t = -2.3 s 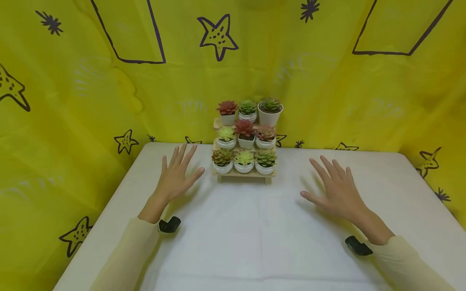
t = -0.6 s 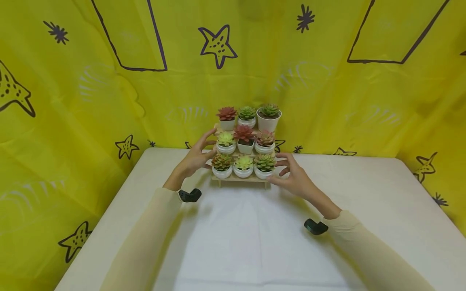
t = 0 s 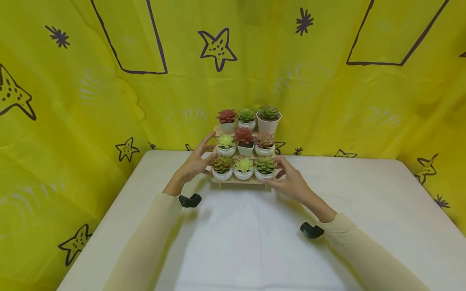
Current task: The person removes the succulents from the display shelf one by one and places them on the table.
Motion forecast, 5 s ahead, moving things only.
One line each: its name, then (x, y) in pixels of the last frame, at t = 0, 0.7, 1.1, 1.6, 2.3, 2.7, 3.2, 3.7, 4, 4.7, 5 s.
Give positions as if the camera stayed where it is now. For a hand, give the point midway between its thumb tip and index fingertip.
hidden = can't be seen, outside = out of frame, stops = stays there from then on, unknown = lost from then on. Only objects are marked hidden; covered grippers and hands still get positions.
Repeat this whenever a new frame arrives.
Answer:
dark green succulent in round white pot: (265, 168) (265, 168) (265, 168) (267, 169) (291, 161) (296, 159) stops
right hand: (270, 172) (270, 171) (270, 170) (272, 171) (297, 162) stops

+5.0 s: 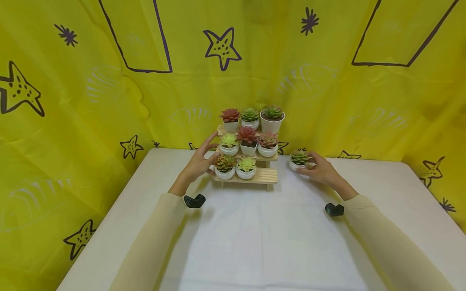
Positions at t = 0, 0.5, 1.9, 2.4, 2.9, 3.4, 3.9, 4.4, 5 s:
right hand: (304, 163) (308, 159) (300, 156) (289, 160) (275, 167) (261, 170) (255, 169) stops

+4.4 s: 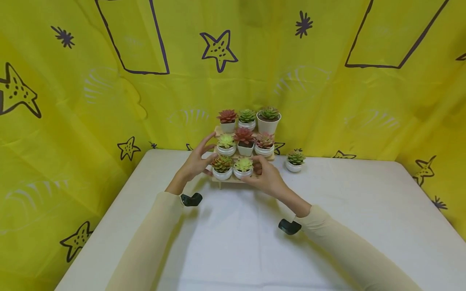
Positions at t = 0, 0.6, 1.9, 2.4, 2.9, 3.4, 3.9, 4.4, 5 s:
pale green succulent in round white pot: (243, 168) (243, 168) (244, 168) (247, 171) (258, 175) (279, 171) (305, 161) (319, 157) (323, 158)
right hand: (250, 169) (249, 169) (250, 169) (253, 171) (264, 176) (285, 172) (312, 163) (325, 157) (329, 157)

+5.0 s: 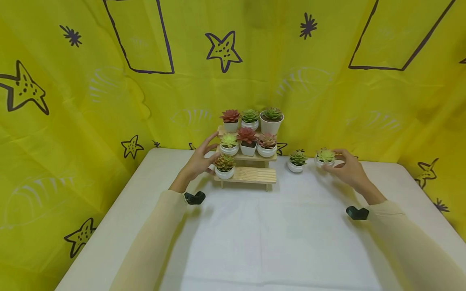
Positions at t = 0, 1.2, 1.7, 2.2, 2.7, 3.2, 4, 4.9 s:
right hand: (331, 158) (329, 165) (329, 164) (330, 163) (335, 160) (335, 157) (318, 155) (283, 160)

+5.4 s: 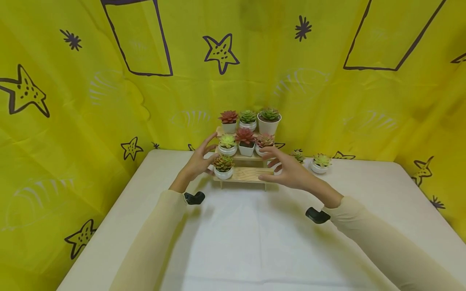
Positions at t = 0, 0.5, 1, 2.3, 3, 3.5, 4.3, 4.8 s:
red-tipped olive succulent in round white pot: (224, 167) (224, 167) (224, 167) (223, 167) (223, 166) (224, 166) (227, 168) (242, 171)
right hand: (263, 164) (251, 168) (241, 169) (230, 169) (230, 169) (230, 169) (234, 169) (249, 173)

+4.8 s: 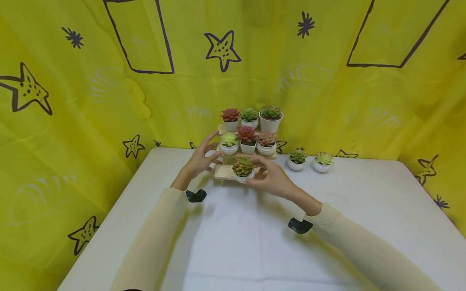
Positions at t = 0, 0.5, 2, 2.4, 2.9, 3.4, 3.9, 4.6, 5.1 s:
red-tipped olive succulent in round white pot: (243, 170) (265, 171) (328, 152) (342, 151) (350, 155) (347, 161) stops
right hand: (251, 172) (272, 172) (336, 153) (351, 152) (359, 156) (357, 162) stops

